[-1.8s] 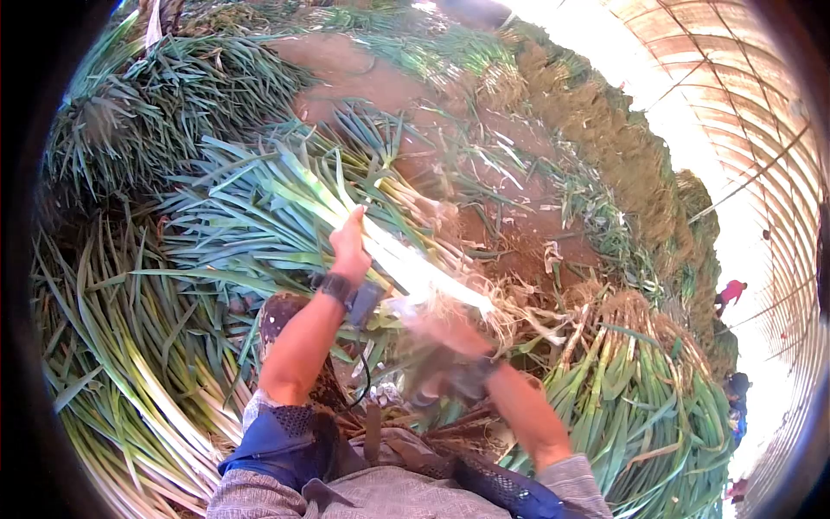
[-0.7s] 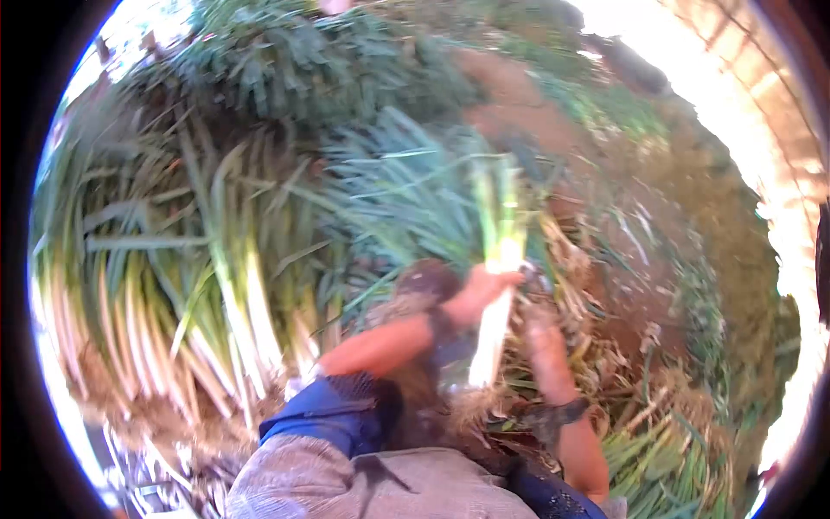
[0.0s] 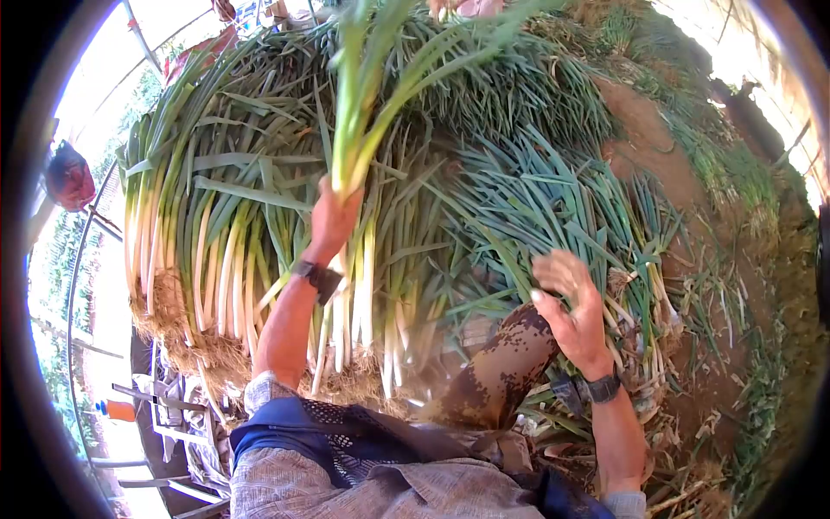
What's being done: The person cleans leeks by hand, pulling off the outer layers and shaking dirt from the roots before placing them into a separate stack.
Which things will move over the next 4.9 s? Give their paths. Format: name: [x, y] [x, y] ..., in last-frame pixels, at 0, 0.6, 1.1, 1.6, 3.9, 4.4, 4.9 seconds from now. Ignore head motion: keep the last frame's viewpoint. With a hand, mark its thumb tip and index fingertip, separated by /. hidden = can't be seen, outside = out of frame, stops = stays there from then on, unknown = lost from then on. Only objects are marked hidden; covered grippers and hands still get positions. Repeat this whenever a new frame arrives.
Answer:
bunch of leeks: [345, 179] [321, 218] hidden hidden hidden hidden hidden
bunch of leeks: hidden [588, 328] [588, 328] [571, 316] hidden [608, 365] [726, 375]
left hand: [358, 186]/[337, 172] [336, 240]/[314, 235] [644, 296]/[637, 305] [627, 353]/[619, 356] unknown
right hand: [538, 292]/[553, 247] [626, 390]/[628, 388] [605, 360]/[618, 350] [578, 358]/[591, 349] unknown

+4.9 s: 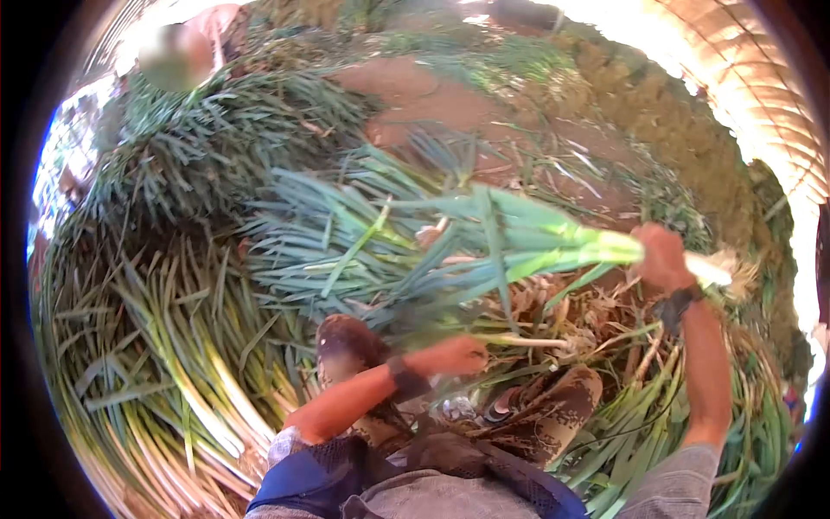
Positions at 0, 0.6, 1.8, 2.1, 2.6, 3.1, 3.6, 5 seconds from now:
bunch of leeks: [584, 244] [453, 242] [288, 243] [272, 238] [258, 234] [337, 243] [325, 247] [127, 353]
left hand: [485, 362]/[484, 360] [466, 283]/[470, 286] [362, 233]/[364, 225] [279, 214]/[291, 214] [329, 208]/[341, 208] [320, 214]/[330, 215] [312, 224]/[320, 227] [157, 365]/[151, 369]
right hand: [639, 254]/[635, 240] [470, 287]/[473, 277] [379, 267]/[385, 256] [611, 324]/[616, 309] [427, 326]/[428, 324] [530, 329]/[537, 309] [625, 286]/[634, 289] [320, 293]/[319, 256]

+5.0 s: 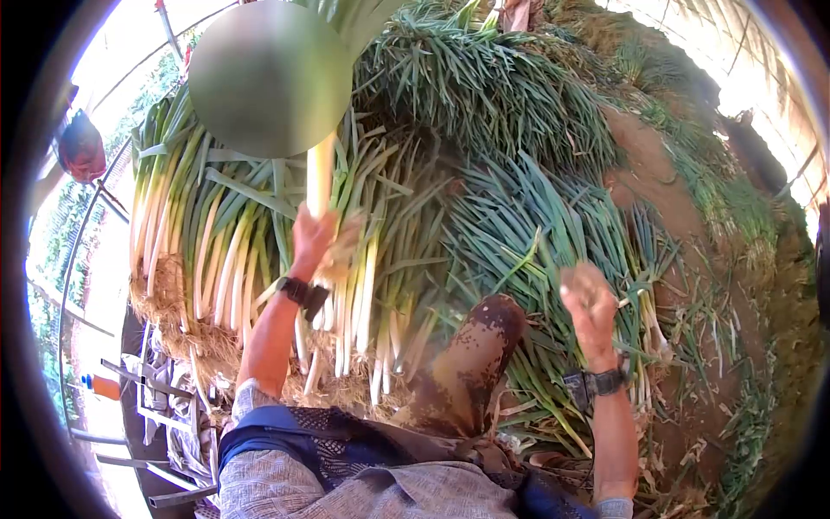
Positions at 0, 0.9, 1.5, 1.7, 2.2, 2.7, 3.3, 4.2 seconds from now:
thin leek: hidden [559, 411] [571, 403] [573, 397] [648, 310] [631, 294] [625, 354] [690, 348]
thick leek: hidden [590, 293] [590, 293] [590, 293] [590, 293] [590, 293] [573, 300] [610, 288]
left hand: [336, 209]/[322, 205] [590, 268]/[584, 269] [588, 392]/[587, 387] [587, 394]/[581, 388] [587, 397]/[580, 391] [605, 381]/[602, 377] [619, 316]/[619, 315] [626, 335]/[622, 341]
right hand: [564, 289]/[578, 261] [584, 426]/[586, 420] [583, 415]/[585, 414] [587, 405]/[588, 396] [643, 320]/[646, 320] [614, 299]/[613, 300] [599, 392]/[607, 377] [674, 364]/[676, 363]

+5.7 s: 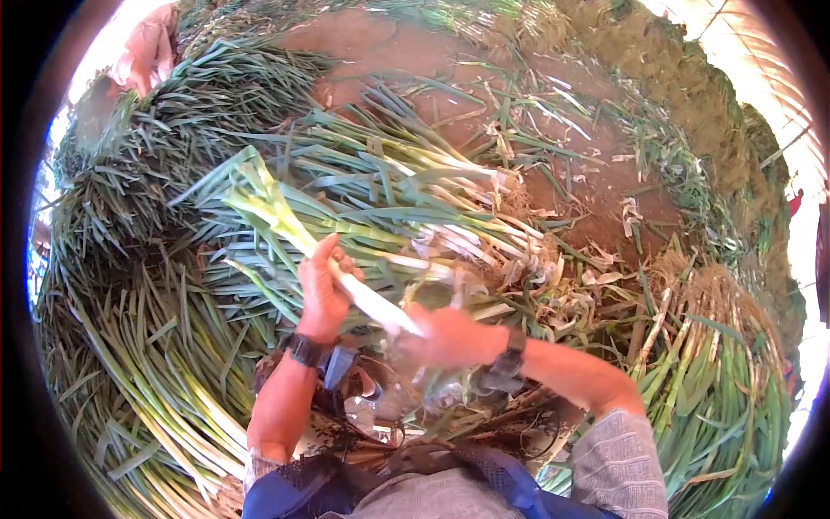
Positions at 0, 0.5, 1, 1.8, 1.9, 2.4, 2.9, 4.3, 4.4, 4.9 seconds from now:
thick leek: [311, 247] [306, 254] [333, 216] [337, 258] [342, 265] [358, 260] [396, 247] [326, 201] [313, 210] [321, 245]
leeks with green tops: hidden hidden hidden [476, 218] [472, 220] [452, 201] [437, 208] [291, 213] [287, 222] [326, 218]
left hand: [333, 232]/[330, 246] [320, 206]/[322, 220] [324, 208]/[331, 216] [350, 236]/[348, 246] [354, 237]/[352, 245] [375, 242]/[372, 251] [410, 272]/[410, 276] [281, 206]/[292, 209] [273, 203]/[280, 209] [340, 220]/[343, 229]
right hand: [405, 334]/[407, 311] [420, 324]/[397, 279] [400, 356]/[399, 355] [506, 232]/[503, 217] [502, 229]/[498, 216] [472, 221]/[477, 212] [465, 240]/[464, 230] [436, 453]/[438, 448] [504, 390]/[507, 376] [466, 282]/[462, 271]

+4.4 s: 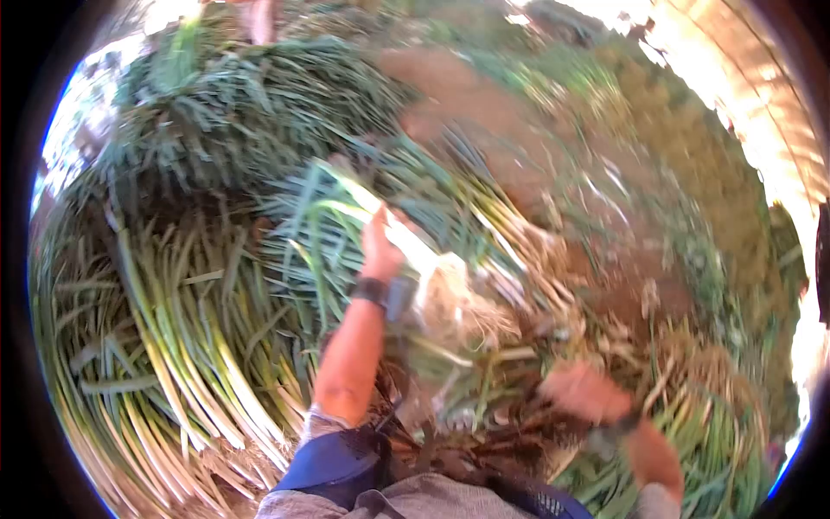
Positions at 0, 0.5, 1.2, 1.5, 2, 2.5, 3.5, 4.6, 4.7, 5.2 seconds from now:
thick leek: [379, 223] [427, 233] [429, 239] [432, 251] [460, 239] [410, 242] [429, 265] [422, 283] [415, 295] [442, 307]
leeks with green tops: [386, 221] [437, 226] [445, 230] [448, 241] [476, 231] [420, 231] [436, 261] [438, 281] [432, 290] [467, 303]
pair of leeks: hidden [460, 290] [476, 295] [483, 297] [497, 301] [668, 260] [443, 271] [456, 287] [455, 296] [500, 306]
left hand: [383, 200]/[389, 207] [454, 231]/[450, 239] [459, 250]/[458, 259] [462, 259]/[460, 270] [486, 246]/[488, 257] [430, 237]/[430, 244] [448, 260]/[453, 266] [440, 301]/[458, 301] [436, 306]/[455, 296] [464, 368]/[494, 335]
right hand: [546, 394]/[547, 386] [508, 319]/[506, 309] [461, 346]/[465, 339] [461, 360]/[467, 346] [538, 314]/[535, 304] [695, 324]/[701, 312] [467, 322]/[473, 305] [487, 306]/[515, 251] [454, 299]/[480, 244] [435, 251]/[426, 229]

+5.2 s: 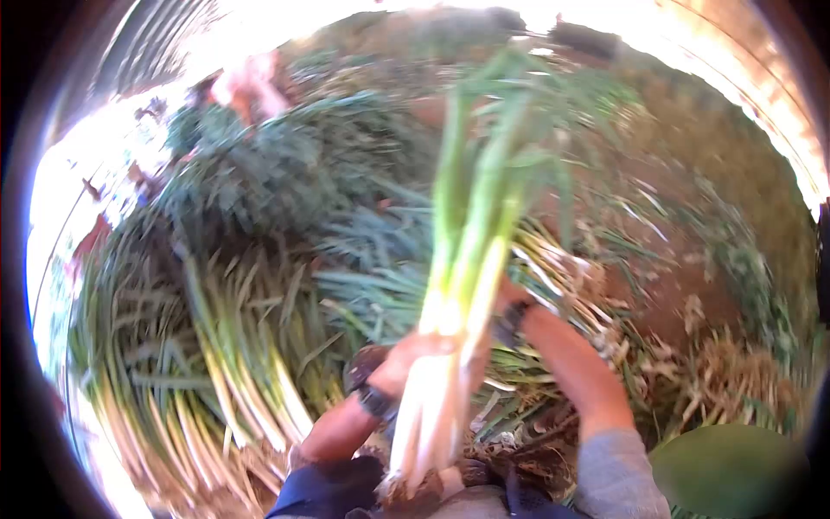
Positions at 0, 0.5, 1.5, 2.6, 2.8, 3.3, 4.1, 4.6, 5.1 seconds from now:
thick leek: [436, 298] [202, 280] hidden hidden hidden hidden hidden hidden hidden
leeks with green tops: [459, 298] [206, 275] hidden hidden hidden hidden hidden hidden hidden
pair of leeks: [482, 298] [211, 274] hidden hidden hidden hidden hidden hidden hidden
thick leek: hidden hidden [514, 348] [517, 369] [534, 347] [543, 244] [385, 258] [412, 264] [426, 276]
thin leek: hidden hidden hidden hidden hidden hidden hidden [487, 377] [471, 338]
left hand: [448, 342]/[485, 327] [217, 279]/[204, 259] [270, 309]/[286, 299] [525, 355]/[523, 356] [524, 363]/[524, 363] [537, 286]/[539, 275] [394, 235]/[389, 255] [419, 246]/[424, 248] [433, 261]/[440, 269]
right hand: [456, 272]/[449, 255] [600, 344]/[604, 326] [549, 364]/[555, 357] [526, 374]/[528, 364] [546, 353]/[550, 345] [539, 295]/[548, 281] [599, 373]/[605, 365] [503, 385]/[498, 379] [495, 354]/[495, 355]

